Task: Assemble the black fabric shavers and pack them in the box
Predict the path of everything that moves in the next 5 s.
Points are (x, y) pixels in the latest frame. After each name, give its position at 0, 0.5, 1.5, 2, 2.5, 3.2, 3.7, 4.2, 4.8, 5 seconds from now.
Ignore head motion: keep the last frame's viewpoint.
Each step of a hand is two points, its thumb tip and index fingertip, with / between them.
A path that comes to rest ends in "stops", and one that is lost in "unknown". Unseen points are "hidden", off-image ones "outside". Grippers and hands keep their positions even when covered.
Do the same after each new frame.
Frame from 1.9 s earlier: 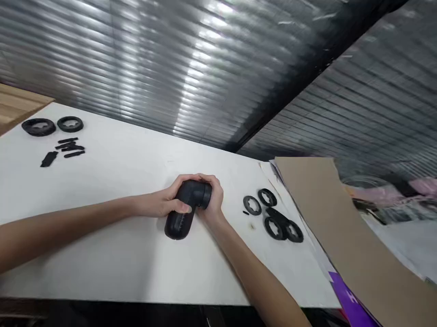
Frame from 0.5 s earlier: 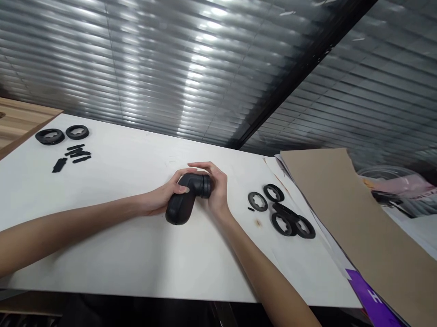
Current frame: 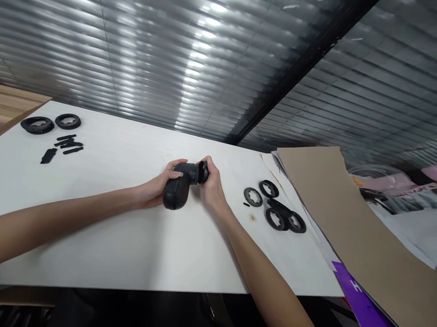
black fabric shaver: (181, 183) (183, 188) (175, 181) (174, 178) (176, 179) (183, 198) (182, 196) (175, 173) stops
left hand: (186, 173)/(186, 163) (190, 183)/(191, 165) (179, 166)/(185, 162) (178, 166)/(184, 170) (178, 169)/(184, 165) (190, 189)/(199, 172) (189, 188)/(198, 168) (182, 176)/(181, 159) (180, 178)/(182, 173) (177, 184)/(183, 178)

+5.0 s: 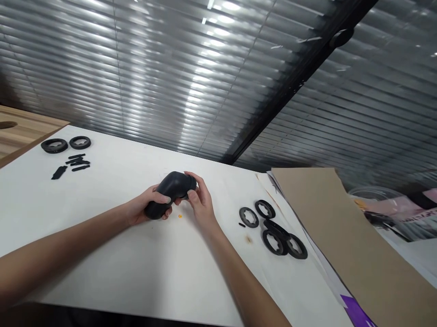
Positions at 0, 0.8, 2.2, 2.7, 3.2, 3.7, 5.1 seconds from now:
left hand: (171, 201)/(178, 196) (169, 186)/(172, 196) (162, 175)/(173, 190) stops
right hand: (188, 187)/(183, 174) (176, 196)/(186, 175) (178, 193)/(187, 173) (178, 192)/(186, 175) (178, 193)/(186, 177) (180, 191)/(186, 177) (185, 184)/(183, 181)

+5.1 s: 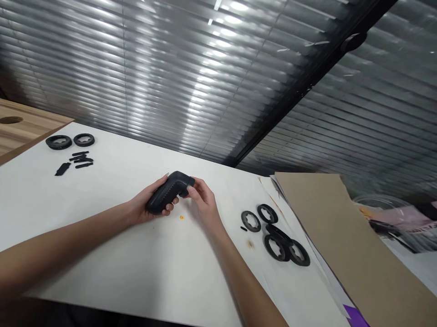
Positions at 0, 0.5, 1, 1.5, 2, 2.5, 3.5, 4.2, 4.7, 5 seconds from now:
black fabric shaver: (169, 190) (170, 189) (172, 188) (172, 188) (173, 188) (175, 192) (173, 189) (172, 188) (176, 193) (177, 195)
left hand: (166, 175)/(177, 192) (166, 176)/(177, 189) (167, 172)/(184, 195) (173, 177)/(172, 198) (175, 180)/(169, 199) (178, 194)/(176, 206) (174, 190)/(167, 202) (170, 180)/(174, 197) (180, 198)/(178, 206) (182, 208)/(183, 201)
right hand: (187, 185)/(185, 182) (180, 192)/(188, 173) (187, 185)/(189, 178) (189, 185)/(190, 178) (187, 184)/(188, 177) (192, 183)/(190, 185) (190, 184)/(189, 178) (187, 185)/(189, 181) (193, 184)/(189, 181) (197, 186)/(191, 181)

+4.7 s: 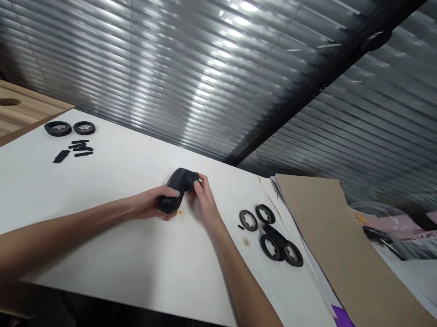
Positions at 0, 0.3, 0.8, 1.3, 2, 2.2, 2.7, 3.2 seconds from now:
black fabric shaver: (176, 188) (177, 190) (176, 187) (176, 186) (167, 178) (168, 179) (171, 186) (170, 186)
left hand: (181, 192)/(177, 201) (182, 203)/(183, 196) (180, 194)/(179, 200) (180, 192)/(180, 200) (158, 168)/(174, 183) (159, 169)/(176, 185) (165, 175)/(172, 196) (164, 175)/(166, 197)
right hand: (194, 180)/(190, 177) (198, 181)/(192, 177) (195, 179)/(190, 174) (194, 179)/(191, 175) (189, 180)/(185, 178) (188, 181)/(186, 178) (191, 193)/(180, 173) (189, 192)/(180, 175)

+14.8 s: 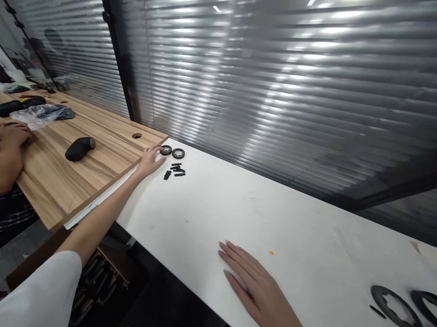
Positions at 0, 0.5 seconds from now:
left hand: (164, 157)/(164, 150) (177, 161)/(176, 160)

